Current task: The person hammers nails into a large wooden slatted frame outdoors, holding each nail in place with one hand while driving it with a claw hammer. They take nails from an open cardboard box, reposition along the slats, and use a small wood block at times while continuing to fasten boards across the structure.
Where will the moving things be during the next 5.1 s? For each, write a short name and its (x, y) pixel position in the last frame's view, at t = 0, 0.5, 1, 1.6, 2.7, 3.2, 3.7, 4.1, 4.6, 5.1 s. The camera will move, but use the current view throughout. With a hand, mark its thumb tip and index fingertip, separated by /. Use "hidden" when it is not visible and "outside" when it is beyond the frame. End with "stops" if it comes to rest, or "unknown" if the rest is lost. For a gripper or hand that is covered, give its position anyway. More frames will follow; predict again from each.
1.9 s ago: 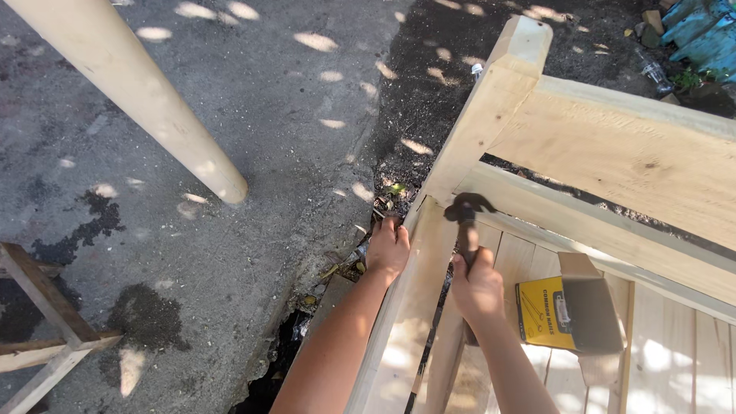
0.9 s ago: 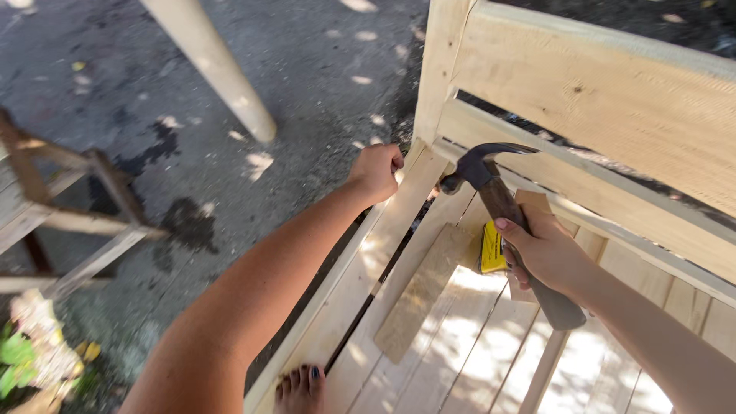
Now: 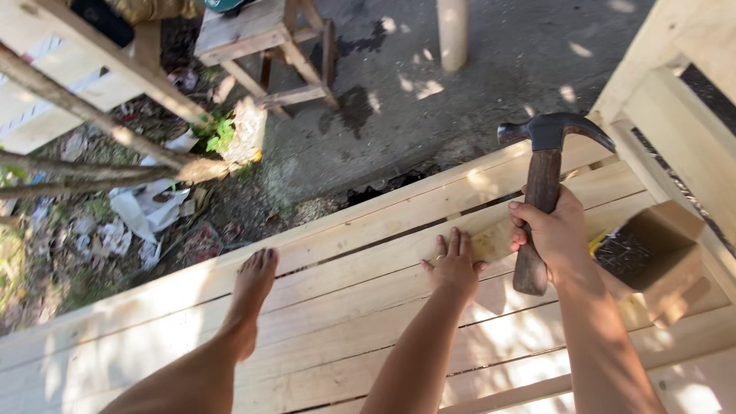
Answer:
claw hammer with wooden handle: (543, 190) (542, 203) (720, 217) (640, 149) (300, 231) (327, 247) (349, 236) (360, 269) (389, 284) (386, 288)
open cardboard box of nails: (644, 259) (644, 259) (644, 259) (507, 237) (198, 285) (180, 300) stops
flat wood block: (489, 244) (491, 246) (513, 247) hidden (438, 250) stops
small metal nail: hidden hidden hidden hidden hidden hidden (329, 285) (346, 306) (320, 283) (323, 283)
left hand: (485, 264)/(464, 232) (489, 265)/(466, 229) (576, 266)/(535, 229) (506, 237)/(509, 252) (233, 269)/(237, 266) (229, 271)/(234, 269) (327, 288)/(335, 295) (350, 310)/(355, 306) (321, 285)/(318, 282) (323, 282)/(321, 285)
right hand: (513, 205)/(525, 194) (515, 226)/(528, 211) (667, 232)/(710, 235) (596, 177)/(622, 164) (289, 248)/(307, 251) (315, 260)/(328, 264) (329, 262)/(345, 242) (341, 298)/(354, 275) (370, 300)/(384, 296) (369, 309)/(380, 300)

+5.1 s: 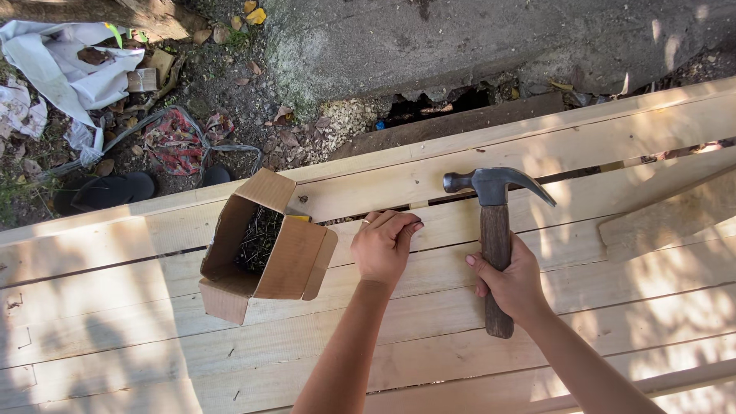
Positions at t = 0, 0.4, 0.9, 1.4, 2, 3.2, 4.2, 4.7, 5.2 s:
claw hammer with wooden handle: (496, 236) (494, 237) (495, 237) (495, 236) (499, 262) (495, 244) (464, 221) (511, 272) (511, 279)
left hand: (418, 221)/(415, 224) (420, 223)/(415, 225) (421, 224)/(419, 227) (427, 229)/(421, 227) (430, 228)/(424, 229) (393, 224)/(395, 204) (257, 200)/(265, 198) (415, 256)/(404, 250) (419, 262)/(401, 260)
right hand: (469, 257)/(481, 247) (467, 257)/(480, 248) (468, 257)/(480, 249) (467, 257)/(480, 248) (484, 282)/(496, 276) (482, 264)/(504, 256) (447, 239)/(456, 240) (498, 283)/(498, 287) (500, 289)/(498, 291)

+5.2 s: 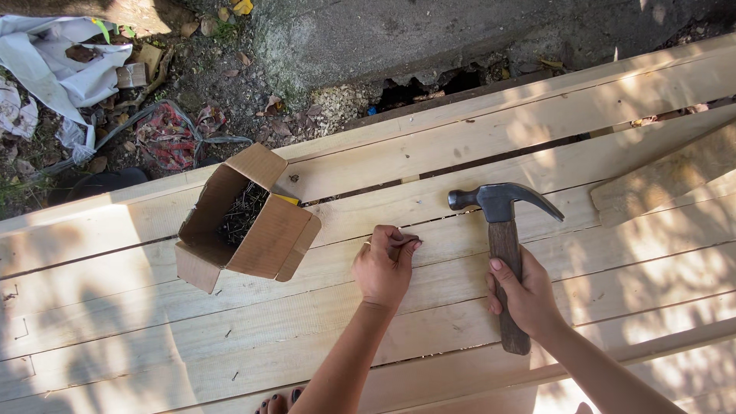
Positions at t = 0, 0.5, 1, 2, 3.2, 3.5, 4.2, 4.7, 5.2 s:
claw hammer with wooden handle: (505, 251) (505, 258) (504, 257) (504, 255) (528, 290) (492, 280) (497, 268) (438, 136) (381, 154)
open cardboard box of nails: (247, 219) (247, 219) (247, 219) (247, 219) (247, 219) (247, 219) (247, 219) (200, 190) (294, 277)
left hand: (413, 239)/(394, 238) (416, 245)/(398, 246) (418, 244)/(403, 246) (424, 249)/(412, 247) (393, 227)/(396, 216) (399, 223)/(395, 203) (401, 219)/(397, 201) (290, 196)/(278, 174) (313, 281)/(305, 281)
right hand: (494, 261)/(492, 264) (492, 268)/(491, 269) (493, 267)/(490, 268) (492, 266)/(491, 268) (512, 309)/(531, 273) (484, 306)/(499, 288) (494, 293)/(512, 282) (419, 158)/(426, 158) (370, 194)/(370, 173)

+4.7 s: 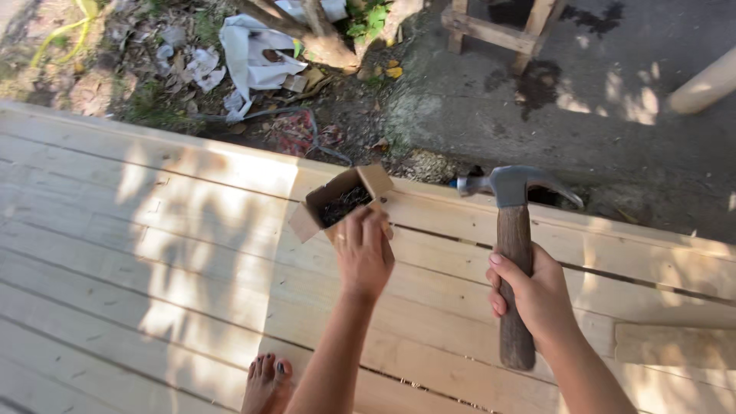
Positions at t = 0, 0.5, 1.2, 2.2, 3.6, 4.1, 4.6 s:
claw hammer with wooden handle: (514, 246) (465, 238) (530, 313) (543, 344) (518, 371) stops
open cardboard box of nails: (343, 205) (364, 291) (370, 324) stops
small metal nail: hidden hidden hidden (392, 334) (453, 349) (459, 352) (461, 354)
left hand: (379, 232)/(381, 214) (362, 304)/(356, 300) (337, 267)/(340, 271) (384, 300)/(378, 304) (443, 334)/(440, 334) (449, 338)/(446, 338) (453, 341)/(449, 340)
right hand: (493, 254)/(497, 257) (444, 262)/(449, 247) (501, 333)/(513, 326) (516, 361)/(525, 347) (494, 389)/(501, 377) stops

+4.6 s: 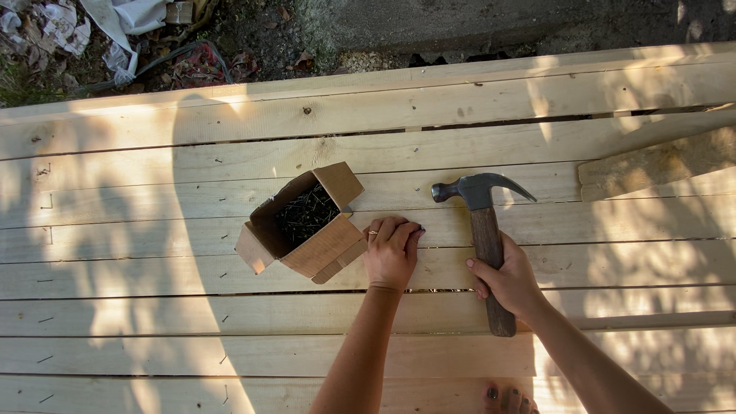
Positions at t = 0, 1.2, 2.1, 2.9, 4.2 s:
claw hammer with wooden handle: (486, 238) (481, 257) (482, 206) (490, 232) (493, 273)
small metal nail: hidden hidden hidden (345, 257) (415, 269)
left hand: (419, 229)/(416, 229) (387, 250)/(389, 228) (297, 191)/(302, 187) (353, 239)/(343, 243) (414, 257)/(412, 258)
right hand: (467, 263)/(472, 248) (470, 281)/(487, 267) (468, 229)/(478, 220) (473, 247)/(483, 252) (482, 286)/(486, 292)

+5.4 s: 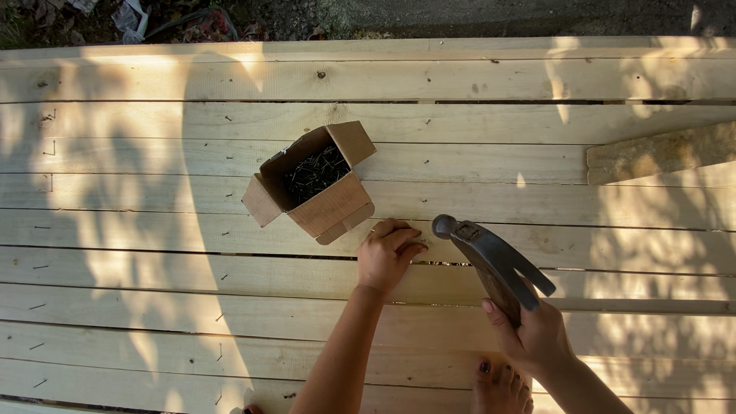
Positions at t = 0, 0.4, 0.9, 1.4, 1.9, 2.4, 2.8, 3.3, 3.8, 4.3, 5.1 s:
claw hammer with wooden handle: (501, 287) (496, 283) (492, 282) (465, 199) (484, 221) (491, 256) (492, 273) (500, 267) (498, 270) (506, 283) (483, 320)
small metal nail: hidden hidden hidden hidden hidden (388, 249) (390, 267) (415, 281) stops
left hand: (419, 241)/(413, 235) (392, 248)/(393, 246) (392, 240)/(393, 241) (316, 151)/(318, 148) (310, 153)/(314, 150) (386, 239)/(388, 240) (388, 263)/(386, 261) (416, 282)/(412, 280) (416, 278)/(413, 278) (420, 283)/(417, 286) (417, 278)/(412, 278)
right hand: (483, 303)/(498, 273) (483, 300)/(495, 273) (481, 295)/(490, 274) (453, 216)/(466, 214) (468, 233)/(478, 240) (479, 267)/(484, 273) (482, 289)/(488, 289) (489, 277)/(492, 281) (485, 282)/(491, 288) (495, 302)/(502, 297) (481, 345)/(488, 323)

